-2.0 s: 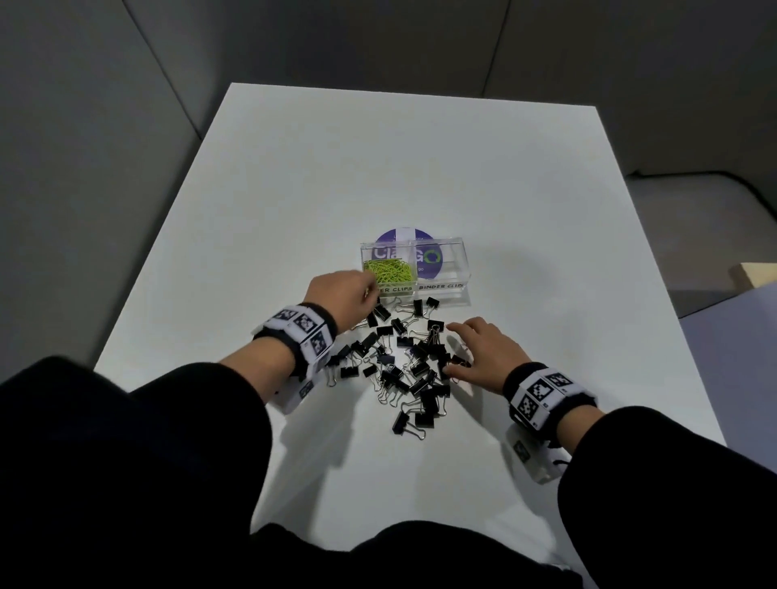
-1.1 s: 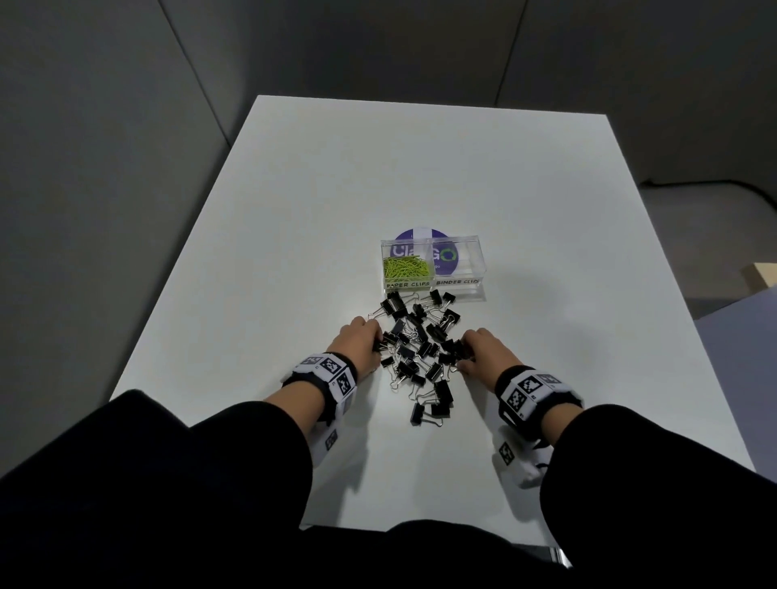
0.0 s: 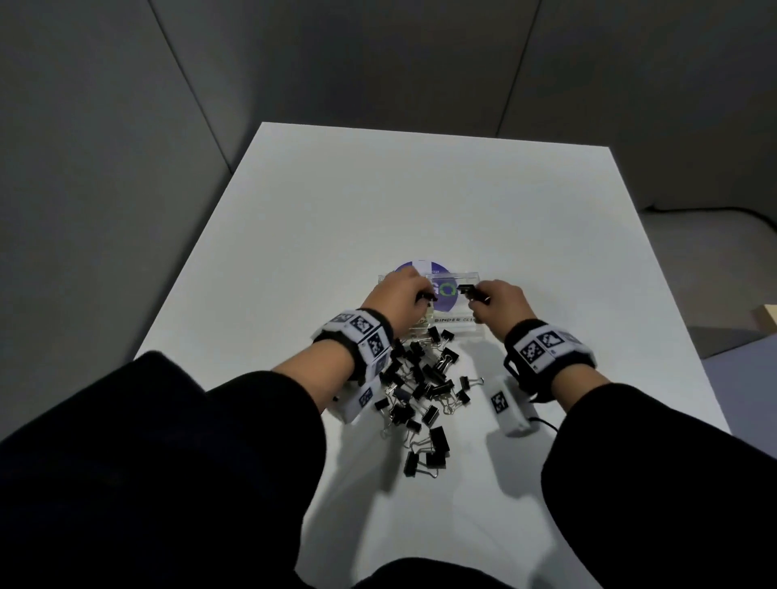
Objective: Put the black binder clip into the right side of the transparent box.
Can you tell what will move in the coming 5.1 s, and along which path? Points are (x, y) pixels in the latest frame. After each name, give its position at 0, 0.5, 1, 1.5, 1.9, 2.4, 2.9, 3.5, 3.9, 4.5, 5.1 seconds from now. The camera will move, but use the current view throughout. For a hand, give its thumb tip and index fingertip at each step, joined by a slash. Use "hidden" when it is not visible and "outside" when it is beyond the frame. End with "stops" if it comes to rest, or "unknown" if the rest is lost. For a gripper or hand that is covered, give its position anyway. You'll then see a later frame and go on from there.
left hand: (422, 295)/(431, 290) (460, 290)/(465, 282) (396, 381)/(404, 342) (408, 393)/(407, 340) (404, 401)/(398, 354) (401, 384)/(393, 367) (394, 380)/(392, 374) (365, 361)/(367, 363) (366, 399)/(375, 377) (371, 393)/(365, 392) (429, 290)/(436, 290)
right hand: (475, 302)/(469, 299) (468, 359)/(464, 349) (443, 390)/(430, 351) (425, 404)/(425, 350) (434, 401)/(437, 366) (453, 384)/(453, 376) (452, 395)/(452, 376) (456, 381)/(459, 374) (465, 369)/(463, 371) (440, 378)/(446, 372) (466, 295)/(462, 277)

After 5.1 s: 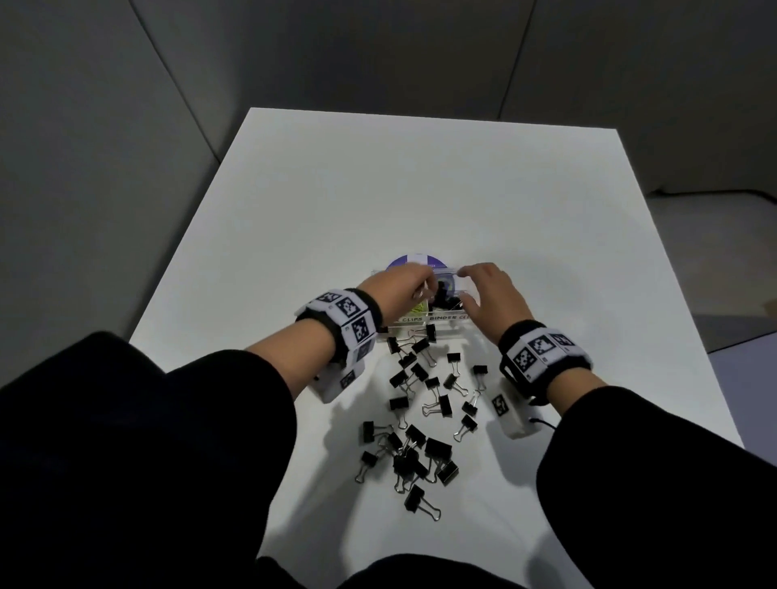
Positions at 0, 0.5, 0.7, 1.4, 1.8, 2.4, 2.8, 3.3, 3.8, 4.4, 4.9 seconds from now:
black binder clip: (453, 357) (453, 357) (453, 357) (453, 357) (454, 358) (480, 358) hidden hidden hidden hidden hidden
left hand: (423, 287)/(431, 287) (470, 286)/(470, 278) (442, 341)/(453, 329) (424, 365)/(424, 347) (401, 351)/(414, 345) (365, 353)/(377, 344) (391, 368)/(390, 351) (378, 369)/(373, 363) (403, 319)/(403, 317) (458, 285)/(458, 279) (383, 321)/(359, 333)
right hand: (463, 292)/(458, 272) (481, 370)/(483, 348) (473, 376)/(479, 361) (487, 365)/(483, 360) (450, 363)/(455, 348) (470, 361)/(474, 363) (459, 385)/(470, 379) (466, 385)/(471, 383) (458, 272)/(452, 272) (485, 333)/(476, 327) (457, 419)/(459, 389)

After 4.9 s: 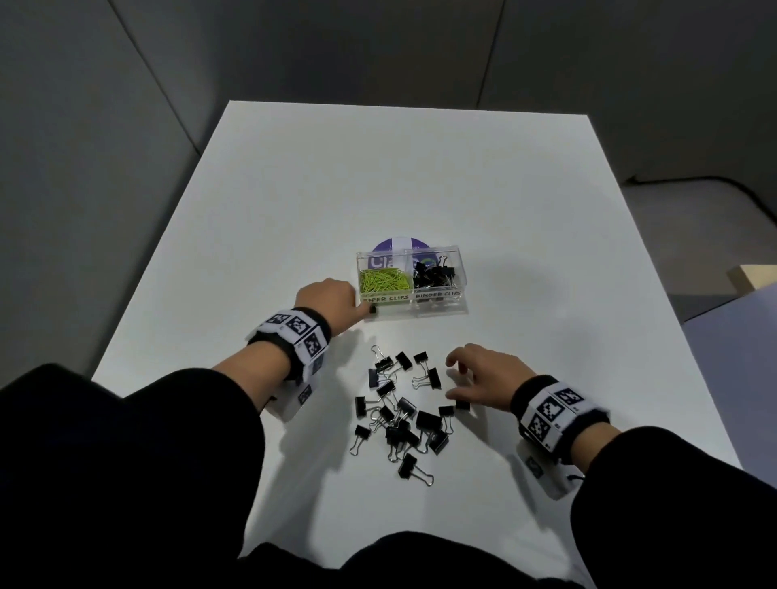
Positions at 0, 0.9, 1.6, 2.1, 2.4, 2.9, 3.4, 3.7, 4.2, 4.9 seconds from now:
large black binder clip: (429, 421) (429, 421) (429, 421) (429, 421) (431, 425) (432, 412) (438, 399) (439, 395) (452, 336) hidden
left hand: (370, 298)/(347, 312) (379, 306)/(351, 308) (341, 346)/(345, 350) (346, 385)/(359, 377) (374, 417)/(362, 387) (371, 398)/(368, 376) (355, 432)/(366, 410) (357, 446)/(375, 425) (383, 375)/(384, 368) (430, 255)/(438, 253)
right hand: (446, 388)/(447, 362) (448, 414)/(454, 388) (454, 393)/(457, 387) (435, 448)/(433, 400) (426, 453)/(423, 407) (428, 417)/(435, 398) (431, 409)/(439, 393) (433, 405)/(440, 391) (447, 341)/(448, 335) (453, 271)/(446, 245)

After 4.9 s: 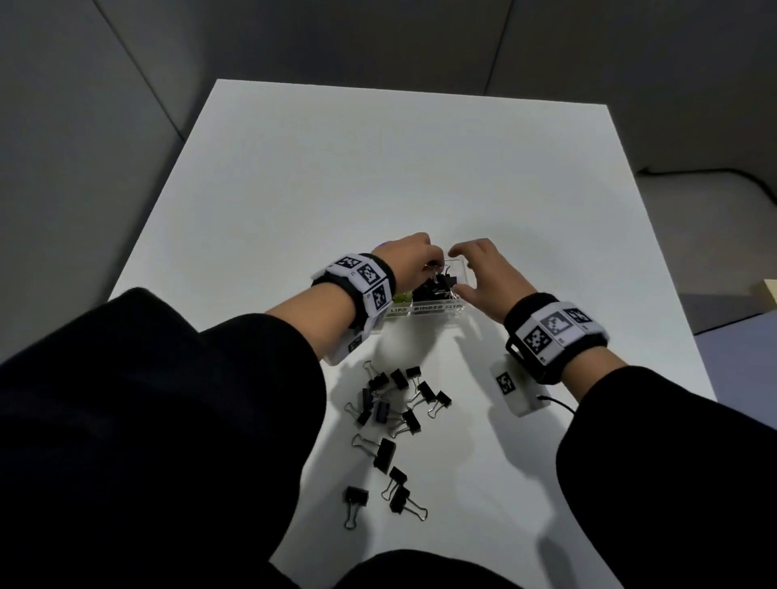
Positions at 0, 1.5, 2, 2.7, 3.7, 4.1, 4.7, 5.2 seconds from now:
black binder clip: (412, 421) (412, 421) (412, 421) (412, 421) (412, 421) (412, 421) (412, 421) (421, 451)
black binder clip: hidden (415, 393) (420, 386) (405, 394) (402, 398) (408, 390) (429, 401) hidden
black binder clip: hidden hidden (385, 412) (385, 412) (381, 389) (358, 375) hidden hidden
left hand: (431, 266)/(439, 263) (374, 407)/(381, 383) (366, 398)/(366, 384) (384, 362)/(359, 378) (392, 383)/(383, 369) (360, 364)/(381, 352) (384, 372)/(374, 357) (359, 382)/(369, 369)
right hand: (456, 285)/(449, 255) (418, 403)/(414, 379) (419, 392)/(424, 382) (446, 372)/(440, 385) (403, 385)/(427, 378) (414, 389)/(420, 376) (427, 395)/(429, 397) (417, 454)/(428, 423)

